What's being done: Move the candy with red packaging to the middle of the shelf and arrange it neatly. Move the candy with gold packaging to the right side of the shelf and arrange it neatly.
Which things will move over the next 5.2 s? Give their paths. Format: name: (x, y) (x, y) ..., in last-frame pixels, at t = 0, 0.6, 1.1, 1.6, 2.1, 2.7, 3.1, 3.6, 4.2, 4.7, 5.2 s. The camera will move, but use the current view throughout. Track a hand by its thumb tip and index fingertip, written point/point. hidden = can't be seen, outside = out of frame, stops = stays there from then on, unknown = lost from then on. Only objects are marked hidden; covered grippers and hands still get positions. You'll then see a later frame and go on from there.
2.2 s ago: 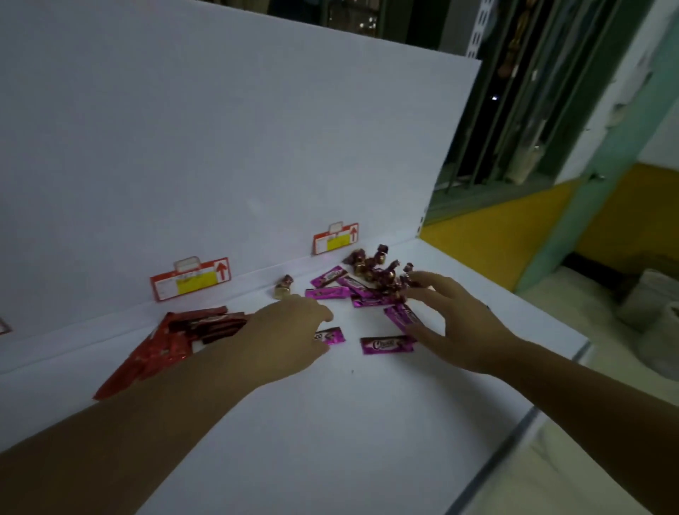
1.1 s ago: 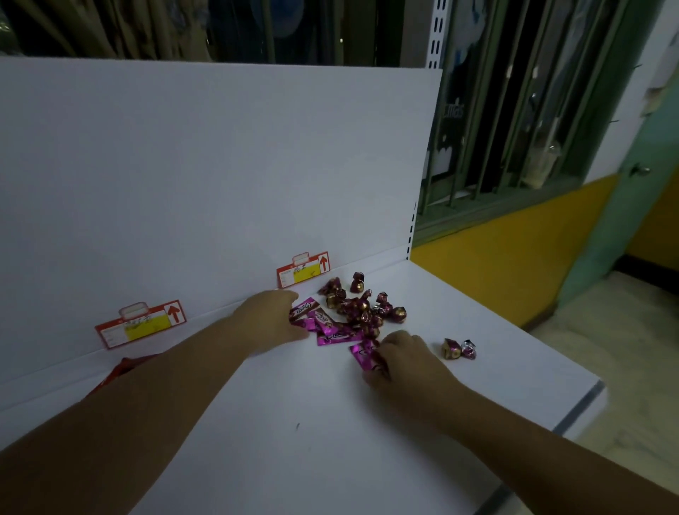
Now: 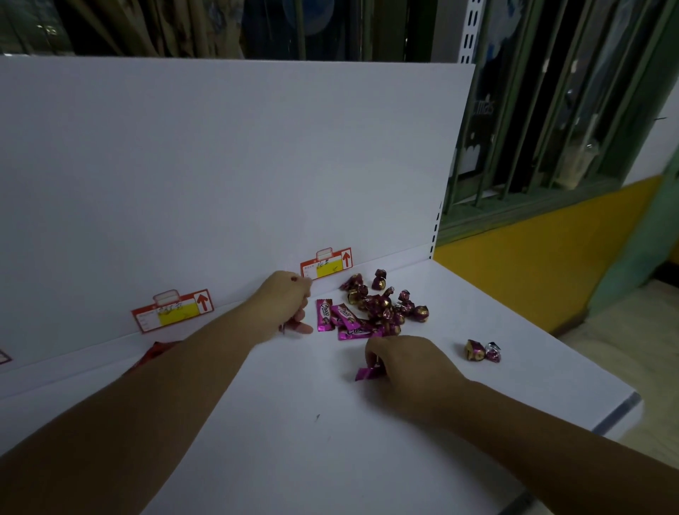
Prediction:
bunch of magenta candy packets: (323, 316) (318, 329) (277, 310) (219, 393) outside outside outside outside outside outside outside
bunch of magenta candy packets: (370, 371) (362, 348) (339, 341) (330, 367) (333, 359) outside (11, 431) outside outside outside outside
left hand: (310, 280)/(309, 294) (338, 315)/(320, 312) (295, 294)/(290, 296) (237, 361)/(250, 352) (91, 497)/(131, 462) outside outside outside outside outside (232, 408)/(240, 370)
right hand: (378, 372)/(371, 361) (363, 350)/(357, 338) (353, 332)/(351, 330) (345, 351)/(346, 353) (325, 371)/(335, 384) outside outside outside outside outside (299, 503)/(289, 427)

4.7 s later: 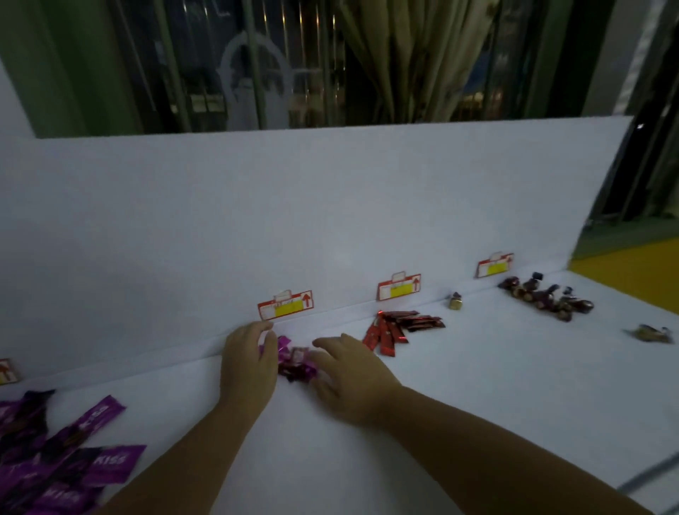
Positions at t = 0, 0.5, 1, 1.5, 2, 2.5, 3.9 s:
bunch of magenta candy packets: (284, 356) (267, 359) stops
purple and gold wrapped candy: (455, 302) (455, 302) (455, 302) (500, 296) (598, 311) stops
purple and gold wrapped candy: (651, 334) (651, 334) (651, 334) (656, 326) (633, 320) stops
left hand: (268, 331)/(272, 325) (500, 337)/(484, 320) (563, 335)/(542, 314) (483, 306)/(493, 300) (525, 277)/(516, 273) (528, 288)/(525, 282) (521, 268)/(523, 254)
right hand: (313, 377)/(309, 352) (567, 397)/(541, 354) outside/(666, 330) (638, 332)/(631, 328) (562, 283)/(546, 272) (539, 282)/(541, 286) (542, 249)/(542, 250)

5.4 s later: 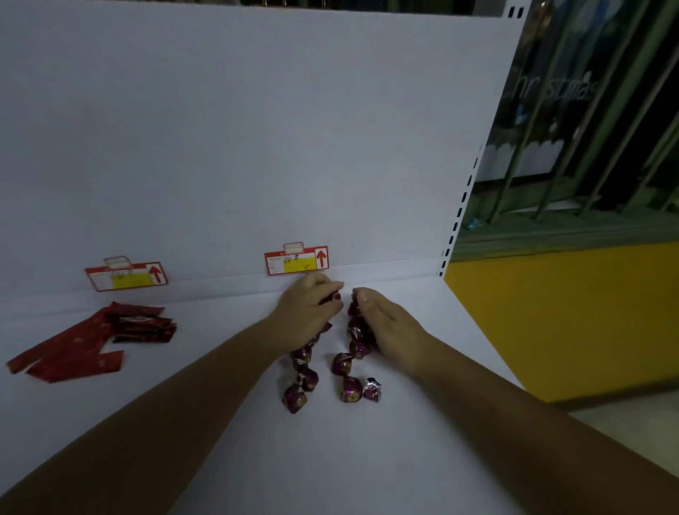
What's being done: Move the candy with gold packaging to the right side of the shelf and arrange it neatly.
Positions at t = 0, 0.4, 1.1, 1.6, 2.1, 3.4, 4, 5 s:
purple and gold wrapped candy: hidden hidden (313, 374) (278, 321) (266, 291) (266, 276) (269, 263) (269, 263)
purple and gold wrapped candy: hidden hidden (345, 355) (345, 355) (340, 352) (297, 284) hidden (291, 283)
purple and gold wrapped candy: hidden hidden hidden hidden hidden hidden (375, 369) (361, 310)
left hand: (340, 297)/(343, 280) (326, 350)/(344, 321) (318, 383)/(336, 350) (283, 321)/(294, 304) (280, 304)/(265, 270) (277, 289)/(276, 285) (313, 302)/(299, 301) (306, 315)/(286, 310)
right hand: (358, 290)/(343, 304) (342, 358)/(322, 343) (380, 338)/(365, 337) (353, 334)/(339, 330) (327, 359)/(331, 347) (300, 290)/(301, 293) (338, 303)/(330, 305) (339, 317)/(350, 309)

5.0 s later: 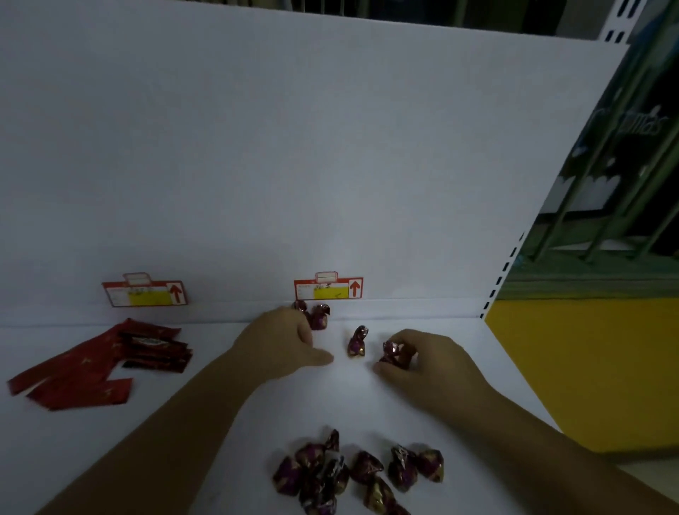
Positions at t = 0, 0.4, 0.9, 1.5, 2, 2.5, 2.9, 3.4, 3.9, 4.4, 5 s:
purple and gold wrapped candy: (358, 342) (348, 321) (343, 317) (338, 318) stops
purple and gold wrapped candy: (397, 354) (364, 327) (355, 324) (353, 318) stops
purple and gold wrapped candy: (402, 468) (402, 468) (402, 468) (402, 468) (402, 468) (402, 468) (402, 468) (402, 468) (368, 382) (295, 329) (299, 326)
purple and gold wrapped candy: (430, 464) (430, 464) (430, 464) (430, 464) (430, 464) (430, 464) (430, 464) (430, 464) (417, 404) (324, 338) (319, 329)
left hand: (333, 352)/(312, 345) (316, 324)/(295, 320) (316, 320)/(297, 316) (318, 321)/(292, 323) (335, 319)/(295, 326) (308, 326)/(291, 318) (311, 322)/(293, 330) (388, 441)/(370, 409) (391, 401)/(383, 383) (305, 347)/(298, 330) (304, 339)/(296, 330)
right hand: (372, 360)/(383, 351) (343, 326)/(351, 333) (342, 328)/(355, 310) (356, 324)/(353, 317) (356, 322)/(361, 322) (332, 318)/(350, 310) (346, 321)/(354, 308) (386, 374)/(390, 365) (419, 421)/(415, 411) (322, 341)/(321, 335) (317, 333)/(321, 325)

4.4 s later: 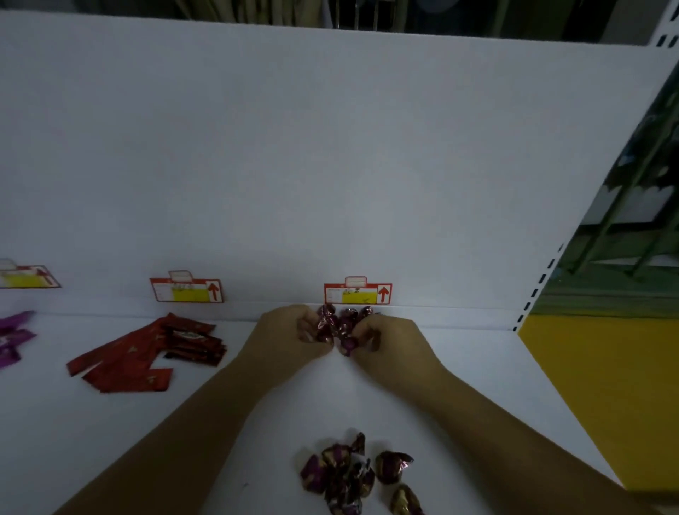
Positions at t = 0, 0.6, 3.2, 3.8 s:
purple and gold wrapped candy: (338, 456) (338, 456) (322, 391) (333, 354)
purple and gold wrapped candy: (392, 466) (392, 466) (379, 370) (364, 338)
left hand: (332, 349)/(326, 333) (331, 342)/(324, 332) (321, 404)/(324, 390) (331, 364)/(332, 349)
right hand: (349, 345)/(348, 338) (344, 336)/(348, 329) (373, 371)/(376, 373) (366, 338)/(366, 328)

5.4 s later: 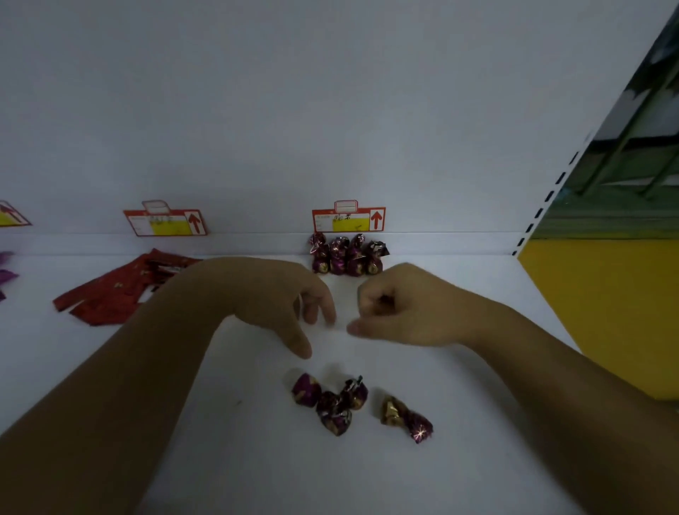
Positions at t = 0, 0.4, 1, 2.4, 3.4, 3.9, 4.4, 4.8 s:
purple and gold wrapped candy: (335, 417) (335, 417) (335, 417) (335, 417) (335, 417) (350, 385) (363, 355) (367, 346)
purple and gold wrapped candy: (406, 419) (406, 419) (406, 419) (406, 419) (406, 419) (401, 343) (397, 285) (372, 282)
purple and gold wrapped candy: (307, 390) (313, 351) (321, 300) (319, 276) stops
purple and gold wrapped candy: (354, 393) (357, 387) (346, 286) (338, 274) stops
right hand: (348, 323)/(379, 325) (351, 407)/(340, 390) (341, 295)/(340, 285) (336, 281)/(348, 286) (356, 281)/(364, 295) unknown

